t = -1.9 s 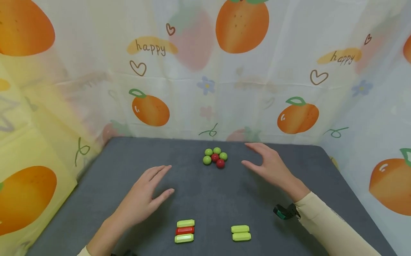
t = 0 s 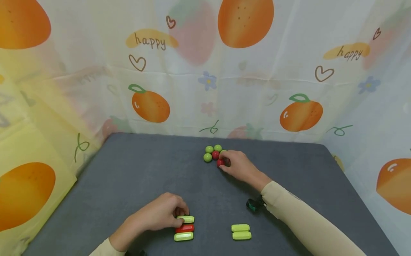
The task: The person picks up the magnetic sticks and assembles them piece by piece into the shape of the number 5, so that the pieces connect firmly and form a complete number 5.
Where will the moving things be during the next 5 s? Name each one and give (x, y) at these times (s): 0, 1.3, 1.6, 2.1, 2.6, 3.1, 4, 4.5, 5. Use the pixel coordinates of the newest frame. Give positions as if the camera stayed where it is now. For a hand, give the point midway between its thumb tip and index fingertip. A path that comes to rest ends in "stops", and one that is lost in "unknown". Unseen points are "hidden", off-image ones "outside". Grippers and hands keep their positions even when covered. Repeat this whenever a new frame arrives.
lime green magnetic stick: (185, 219) (209, 171) (214, 170) stops
green magnetic ball: (207, 157) (207, 157) (207, 157) (207, 157) (208, 157) (206, 157) (204, 167) stops
left hand: (182, 218) (207, 171) (211, 170) (210, 167) (207, 154) (205, 157) (200, 167) stops
right hand: (215, 163) (219, 171) stops

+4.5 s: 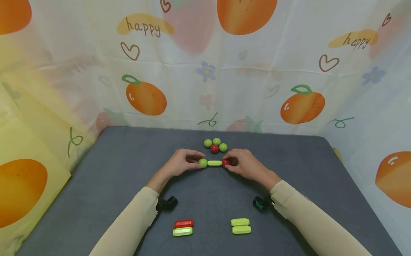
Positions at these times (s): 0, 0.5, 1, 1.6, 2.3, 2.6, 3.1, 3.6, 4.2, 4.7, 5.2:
lime green magnetic stick: (240, 222) (240, 222) (240, 222) (240, 222) (238, 218) (240, 213) (239, 212) (235, 199) (218, 173) (205, 168) (203, 171)
right hand: (220, 164) (220, 164) (220, 160) (234, 196) (231, 213) (232, 208) (231, 212) (228, 198) (213, 174) (200, 169) (198, 172)

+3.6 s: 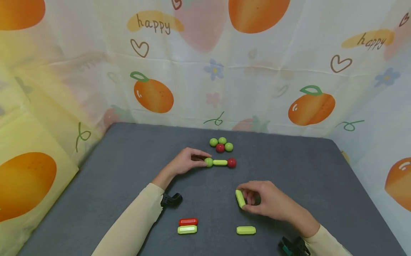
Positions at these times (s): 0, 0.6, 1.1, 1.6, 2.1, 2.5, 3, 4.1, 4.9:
lime green magnetic stick: (240, 199) (224, 172) (210, 167) (208, 170) stops
right hand: (234, 198) (219, 173) (206, 168) (204, 171) (203, 173) (204, 175) (205, 175) (229, 140) (224, 145)

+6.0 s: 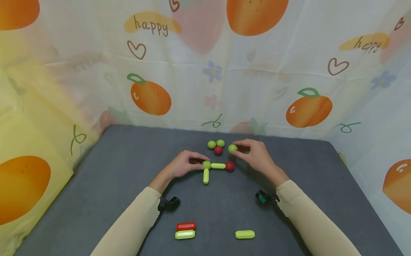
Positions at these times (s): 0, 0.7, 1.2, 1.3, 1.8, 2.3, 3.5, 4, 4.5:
green magnetic ball: (232, 149) (236, 154) (231, 158) (230, 160) (215, 183) (208, 191) (205, 187) stops
left hand: (203, 164) (203, 164) (203, 164) (203, 163) (203, 163) (203, 163) (204, 163) (198, 160) (201, 184)
right hand: (228, 149) (231, 154) (226, 160) (225, 161) (211, 183) (204, 192) (202, 189) (221, 174) (238, 218)

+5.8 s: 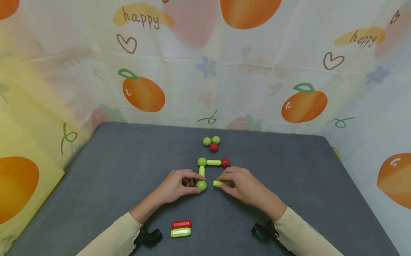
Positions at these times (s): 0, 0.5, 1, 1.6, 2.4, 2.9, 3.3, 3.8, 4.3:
right hand: (214, 185) (209, 186) (208, 186) (222, 150) (212, 140) (216, 140) (222, 141) (211, 142) (214, 142)

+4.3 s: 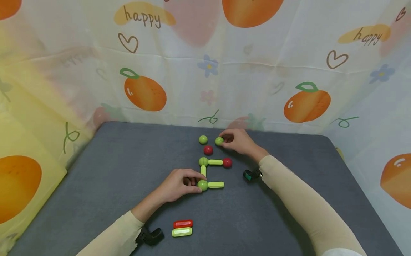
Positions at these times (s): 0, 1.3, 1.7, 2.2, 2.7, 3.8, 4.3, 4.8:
green magnetic ball: (219, 141) (234, 182) (231, 186) stops
lime green magnetic stick: (182, 232) (182, 232) (182, 232) (182, 232) (182, 232) (186, 236) (193, 243) (210, 240)
left hand: (201, 185) (201, 185) (201, 185) (200, 185) (200, 185) (182, 239) (190, 243) (208, 243)
right hand: (216, 141) (230, 183) (227, 185) (225, 184) (228, 178) (226, 182) stops

